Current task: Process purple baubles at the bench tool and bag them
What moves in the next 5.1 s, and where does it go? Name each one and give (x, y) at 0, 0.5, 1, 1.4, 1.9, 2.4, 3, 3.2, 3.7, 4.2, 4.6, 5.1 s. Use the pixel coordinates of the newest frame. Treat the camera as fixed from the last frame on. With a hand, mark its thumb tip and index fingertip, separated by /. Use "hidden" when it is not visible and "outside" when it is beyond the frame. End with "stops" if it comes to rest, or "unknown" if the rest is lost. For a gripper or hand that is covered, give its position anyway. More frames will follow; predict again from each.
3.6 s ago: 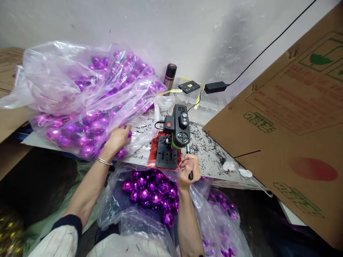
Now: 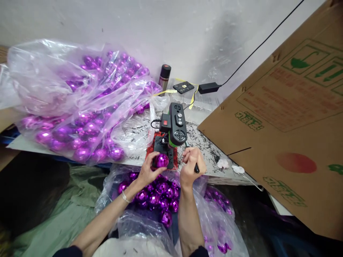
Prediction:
black drill press lever: (196, 167) (191, 172) (189, 173) (190, 172) (189, 173) (188, 173) (197, 166) (196, 167) (194, 170) (185, 174) stops
purple faceted bauble: hidden hidden hidden hidden hidden (142, 111) (158, 152) (161, 150) (166, 152) stops
left hand: (164, 168)/(161, 155) (157, 188)/(161, 179) (154, 180)/(158, 177) (135, 203)/(146, 198) (142, 114)/(140, 108) (145, 112)/(144, 106) (159, 153)/(155, 147) (163, 152)/(158, 145) (167, 158)/(162, 147) stops
right hand: (194, 151)/(183, 163) (190, 157)/(179, 165) (189, 159)/(179, 166) (189, 159)/(179, 167) (188, 159)/(178, 166) (187, 159)/(177, 166) (194, 149)/(184, 162) (193, 151)/(183, 163) (191, 155)/(181, 164) (185, 164)/(175, 168) stops

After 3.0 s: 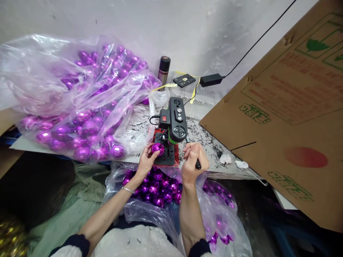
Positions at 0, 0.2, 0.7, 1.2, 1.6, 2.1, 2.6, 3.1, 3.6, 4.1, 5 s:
black drill press lever: (198, 163) (196, 164) (194, 167) (186, 171) (185, 171) (185, 171) (187, 170) (189, 168) (188, 169) (187, 170) (191, 168)
purple faceted bauble: (158, 149) (161, 147) (166, 149) (167, 150) (166, 150) (167, 150) (166, 149) hidden hidden hidden hidden
left hand: (159, 150)/(155, 144) (164, 149)/(158, 142) (168, 155)/(163, 144) (168, 155)/(163, 145) (168, 155)/(163, 145) (168, 154)/(163, 145) (169, 153)/(164, 143) (155, 170)/(159, 163) (127, 120)/(121, 111) (140, 116)/(135, 111) (155, 150)/(152, 144)
right hand: (194, 146)/(184, 160) (193, 148)/(183, 161) (191, 152)/(181, 162) (185, 161)/(175, 165) (185, 161)/(175, 165) (186, 161)/(175, 165) (188, 157)/(178, 164) (189, 155)/(179, 163) (188, 155)/(178, 164) (186, 156)/(177, 164) (190, 153)/(179, 162)

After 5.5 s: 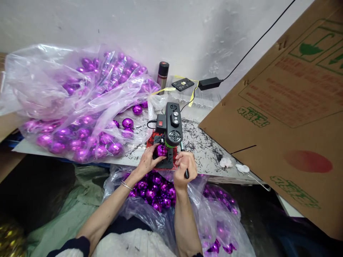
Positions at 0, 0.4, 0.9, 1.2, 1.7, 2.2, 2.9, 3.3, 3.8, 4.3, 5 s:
purple faceted bauble: (161, 150) (165, 153) (165, 153) (165, 154) (165, 154) (165, 154) (165, 153) (161, 166) hidden hidden hidden
purple faceted bauble: (128, 124) (128, 124) (128, 124) (128, 124) (128, 124) (128, 124) (128, 124) (128, 124) (125, 123) (128, 128) (162, 150)
left hand: (164, 156)/(160, 145) (167, 158)/(164, 146) (168, 159)/(164, 147) (167, 159)/(164, 147) (167, 160)/(163, 147) (167, 159)/(164, 147) (167, 159)/(163, 147) (162, 175)/(163, 161) (132, 118)/(127, 119) (127, 125)/(132, 125) (164, 156)/(160, 145)
right hand: (184, 158)/(175, 166) (184, 158)/(175, 167) (183, 164)/(172, 169) (184, 163)/(172, 169) (184, 165)/(172, 169) (183, 165)/(172, 169) (182, 166)/(172, 170) (185, 158)/(176, 167) (183, 159)/(174, 169) (185, 157)/(175, 167) (186, 155)/(177, 165)

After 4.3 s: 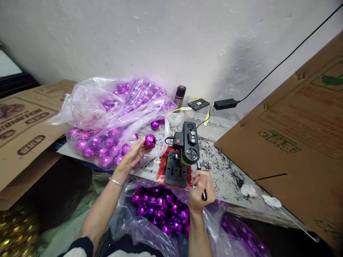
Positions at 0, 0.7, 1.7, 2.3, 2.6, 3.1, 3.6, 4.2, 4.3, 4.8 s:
black drill press lever: (204, 194) (206, 192) (198, 197) (197, 196) (197, 194) (201, 193) (201, 193) (211, 188) (210, 189) (209, 190)
purple faceted bauble: (150, 141) (177, 166) (179, 168) (178, 169) (179, 168) (175, 186) hidden hidden hidden hidden
purple faceted bauble: (146, 144) (146, 144) (146, 144) (146, 144) (146, 144) (146, 144) (149, 142) (166, 168) (169, 167) (175, 165)
left hand: (146, 138)/(150, 138) (177, 172)/(174, 160) (179, 176)/(175, 163) (180, 176)/(175, 163) (180, 174)/(176, 162) (155, 162)/(158, 157) (155, 145)/(150, 138) (166, 164)/(164, 161) (169, 163)/(165, 160) (177, 171)/(173, 160)
right hand: (202, 176)/(191, 185) (203, 175)/(193, 184) (198, 184)/(187, 187) (198, 185)/(187, 188) (198, 183)/(188, 188) (201, 178)/(190, 186) (200, 178)/(190, 186) (208, 169)/(196, 182) (208, 169)/(197, 182) (206, 172)/(195, 183)

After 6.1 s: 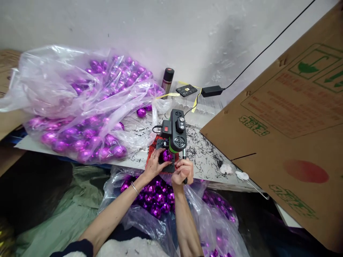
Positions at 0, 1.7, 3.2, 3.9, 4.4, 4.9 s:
black drill press lever: (185, 178) (190, 177) (186, 179) (185, 179) (181, 177) (193, 176)
purple faceted bauble: hidden (134, 124) (166, 156) (167, 156) (167, 154) (161, 169)
left hand: (168, 160)/(165, 149) (134, 122)/(133, 121) (168, 161)/(164, 150) (168, 161)/(165, 150) (169, 159)/(165, 149) (162, 174)/(160, 157)
right hand: (186, 169)/(176, 172) (190, 163)/(179, 171) (187, 167)/(176, 172) (186, 168)/(176, 172) (184, 168)/(175, 172) (191, 160)/(181, 170)

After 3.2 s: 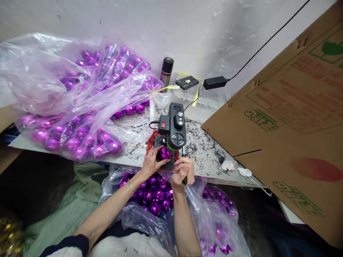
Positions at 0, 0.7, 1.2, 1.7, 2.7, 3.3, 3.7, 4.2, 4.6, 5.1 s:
black drill press lever: (184, 178) (184, 178) (180, 176) (192, 176) (189, 177) (194, 175) (193, 176) (193, 177) (190, 178) (185, 178)
purple faceted bauble: (166, 153) (167, 153) (167, 151) (160, 167) hidden hidden hidden hidden hidden hidden
purple faceted bauble: hidden hidden hidden hidden (137, 115) (156, 152) (162, 151) (166, 152) stops
left hand: (167, 158)/(163, 146) (168, 158)/(164, 147) (168, 156)/(164, 146) (161, 171)/(158, 155) (141, 114)/(138, 109) (157, 147)/(156, 144) (165, 159)/(163, 145) (168, 159)/(166, 145) stops
right hand: (186, 166)/(174, 171) (185, 167)/(174, 170) (183, 166)/(173, 170) (190, 159)/(180, 169) (188, 161)/(178, 170) (193, 157)/(181, 168) (191, 158)/(180, 168) (191, 159)/(180, 168) (188, 162)/(177, 170) (185, 167)/(175, 171)

